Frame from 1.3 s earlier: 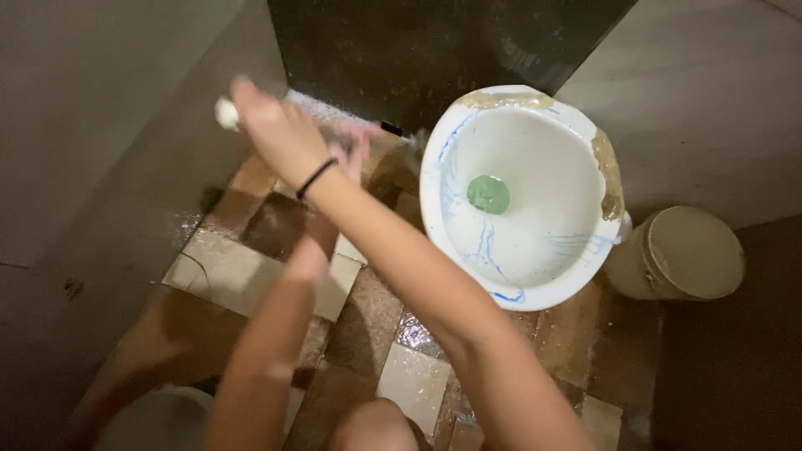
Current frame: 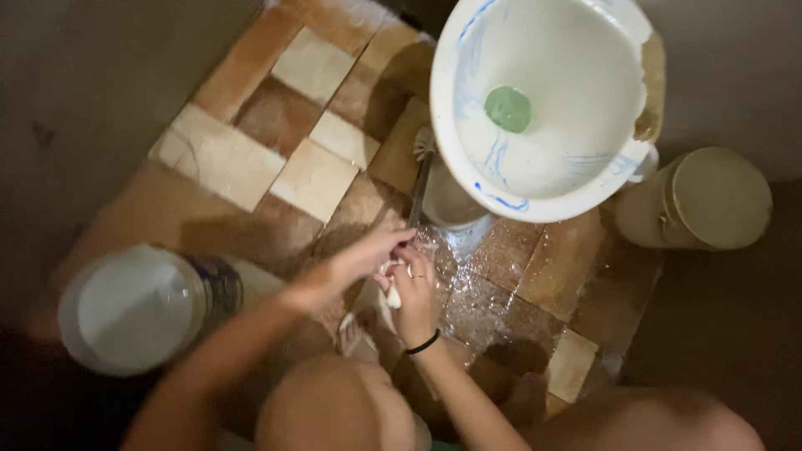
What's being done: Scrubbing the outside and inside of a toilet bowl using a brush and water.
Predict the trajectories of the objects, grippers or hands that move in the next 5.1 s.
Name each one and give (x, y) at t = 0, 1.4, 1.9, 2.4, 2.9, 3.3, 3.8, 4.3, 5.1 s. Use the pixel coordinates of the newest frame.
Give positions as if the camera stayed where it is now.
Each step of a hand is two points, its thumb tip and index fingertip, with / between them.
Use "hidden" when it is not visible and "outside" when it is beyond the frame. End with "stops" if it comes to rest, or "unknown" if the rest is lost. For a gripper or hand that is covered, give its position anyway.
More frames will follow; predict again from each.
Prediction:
toilet brush with metal shaft and white grip: (414, 215) (439, 217) (442, 204) (449, 213) (474, 246) (508, 280) (539, 282) (548, 264) (597, 274)
left hand: (415, 230)/(415, 230) (442, 245)/(437, 251) (442, 232)/(441, 241) (450, 226)/(444, 220) (487, 267)/(489, 268) (479, 309)/(484, 306) (458, 285)/(462, 285) (463, 292)/(466, 295) (461, 291)/(465, 293)
right hand: (377, 277)/(392, 271) (433, 281)/(432, 272) (429, 250)/(428, 248) (434, 232)/(429, 239) (499, 282)/(504, 275) (521, 300)/(540, 306) (534, 290)/(557, 302) (563, 295)/(586, 304) (608, 301)/(632, 316)

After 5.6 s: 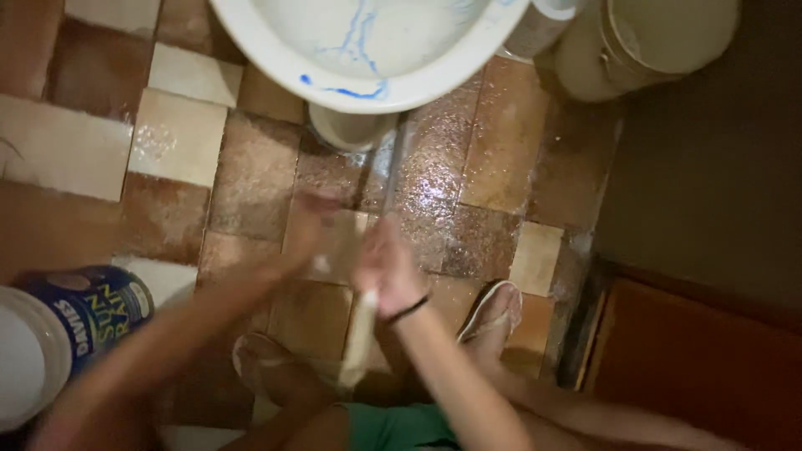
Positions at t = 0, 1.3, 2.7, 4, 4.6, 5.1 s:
toilet brush with metal shaft and white grip: (387, 213) (360, 236) (479, 218) (411, 203) (413, 189) (393, 259)
left hand: (325, 199)/(333, 199) (209, 155)/(215, 154) (239, 152)/(244, 147) (255, 137)/(262, 138) (253, 132)/(260, 133) (234, 134)/(238, 135)
right hand: (391, 212)/(377, 241) (369, 235)/(356, 241) (492, 239)/(509, 243) (400, 225)/(411, 224) (415, 188)/(406, 217) (395, 267)/(400, 289)

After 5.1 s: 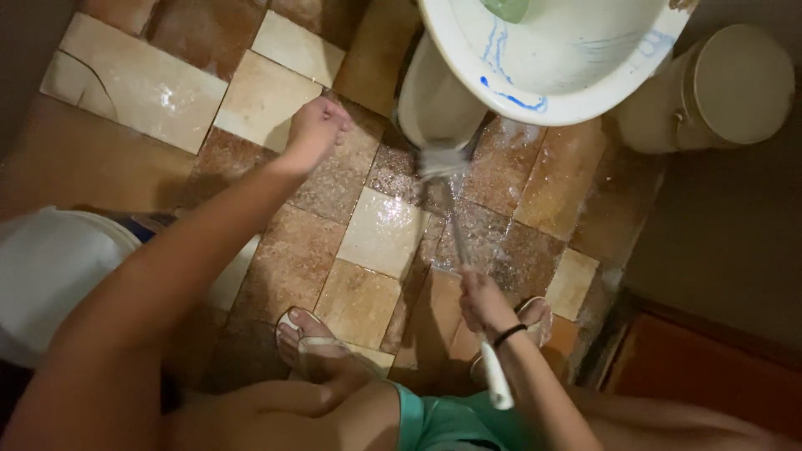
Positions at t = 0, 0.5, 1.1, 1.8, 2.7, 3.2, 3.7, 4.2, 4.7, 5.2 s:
toilet brush with metal shaft and white grip: (464, 261) (411, 145) (416, 203) (410, 82) (475, 230) (549, 226) outside outside outside (710, 214)
left hand: (342, 115)/(345, 116) (327, 116)/(331, 116) (309, 107)/(312, 107) (301, 112)/(303, 110) (322, 113)/(324, 112) (366, 124)/(370, 122) outside outside (789, 93)/(764, 58) outside/(796, 94)
right hand: (464, 268)/(466, 290) (410, 137)/(406, 155) (420, 205)/(416, 225) (408, 107)/(395, 111) (491, 246)/(495, 263) (552, 243)/(542, 259) outside outside outside (757, 294)/(747, 261)

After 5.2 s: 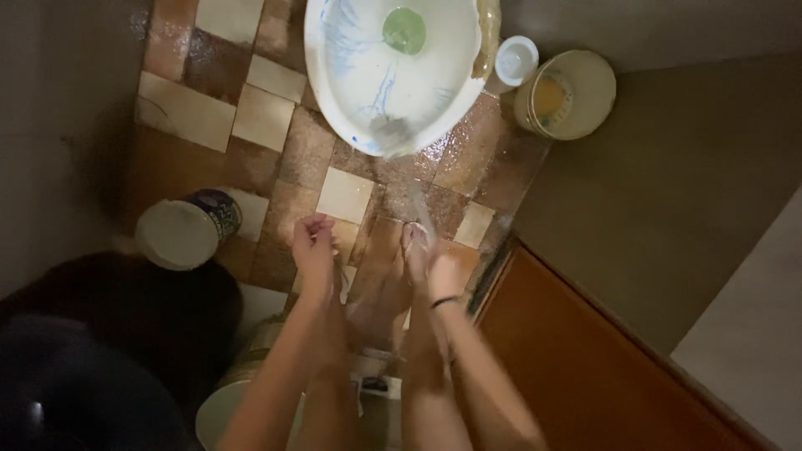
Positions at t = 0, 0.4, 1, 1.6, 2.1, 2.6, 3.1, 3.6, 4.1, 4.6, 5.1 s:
toilet brush with metal shaft and white grip: (422, 215) (381, 203) (376, 210) (368, 197) (364, 222) (339, 223) (368, 164) (374, 200) (437, 106) (423, 181) (455, 203)
left hand: (325, 228)/(324, 218) (363, 240)/(367, 236) (348, 260)/(352, 255) (331, 262)/(334, 255) (306, 268)/(309, 260) (302, 267)/(308, 258) (297, 265)/(301, 257) (305, 248)/(311, 238) (315, 250)/(314, 245) (325, 250)/(327, 247) (323, 269)/(324, 260)
right hand: (431, 251)/(439, 236) (377, 239)/(390, 212) (399, 268)/(393, 234) (398, 251)/(390, 216) (384, 283)/(383, 248) (360, 271)/(353, 259) (382, 226)/(384, 190) (386, 244)/(387, 220) (444, 124)/(447, 126) (450, 215)/(442, 198) (476, 249)/(469, 210)

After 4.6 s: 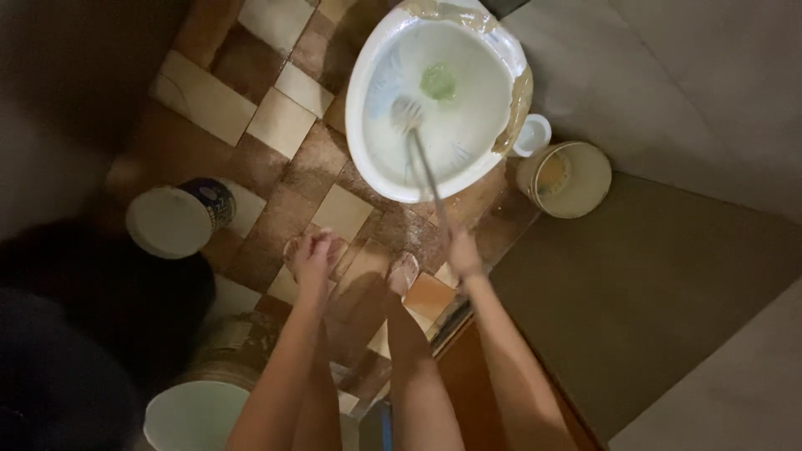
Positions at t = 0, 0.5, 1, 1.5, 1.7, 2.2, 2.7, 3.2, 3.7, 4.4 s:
toilet brush with metal shaft and white grip: (435, 194) (465, 222) (461, 199) (421, 210) (470, 207) (489, 241) (506, 217) (477, 223) (527, 204) (431, 259)
left hand: (327, 237)/(328, 234) (325, 255)/(326, 246) (331, 259)/(329, 252) (327, 265)/(330, 258) (324, 268)/(327, 259) (328, 273)/(330, 264) (325, 278)/(328, 270) (334, 272)/(338, 263) (338, 271)/(340, 261) (334, 264)/(338, 255)
right hand: (452, 232)/(448, 214) (474, 270)/(477, 232) (458, 239)/(459, 223) (434, 246)/(441, 239) (448, 245)/(460, 254) (501, 288)/(509, 257) (524, 260)/(531, 248) (502, 262)/(499, 235) (543, 243)/(545, 224) (445, 307)/(445, 284)

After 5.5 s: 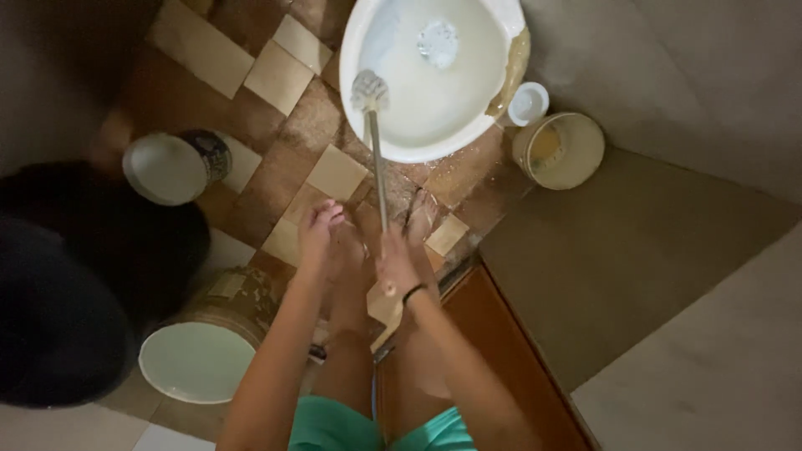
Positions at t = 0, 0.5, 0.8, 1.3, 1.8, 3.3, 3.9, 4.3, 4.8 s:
toilet brush with metal shaft and white grip: (380, 178) (380, 150) (374, 152) (385, 158) (398, 147) (543, 131) (562, 122) (543, 113) (462, 185)
left hand: (329, 206)/(331, 200) (324, 204)/(325, 200) (323, 202)/(326, 198) (324, 206)/(329, 204) (320, 206)/(324, 203) (361, 200)/(362, 197) (365, 195)/(363, 191) (363, 194)/(363, 190) (364, 181)/(370, 179)
right hand: (400, 218)/(387, 236) (381, 195)/(372, 204) (394, 155)/(388, 159) (389, 222)/(388, 224) (409, 221)/(411, 213) (571, 167)/(579, 161) (595, 155)/(597, 147) (573, 156)/(583, 151) (485, 230)/(493, 222)

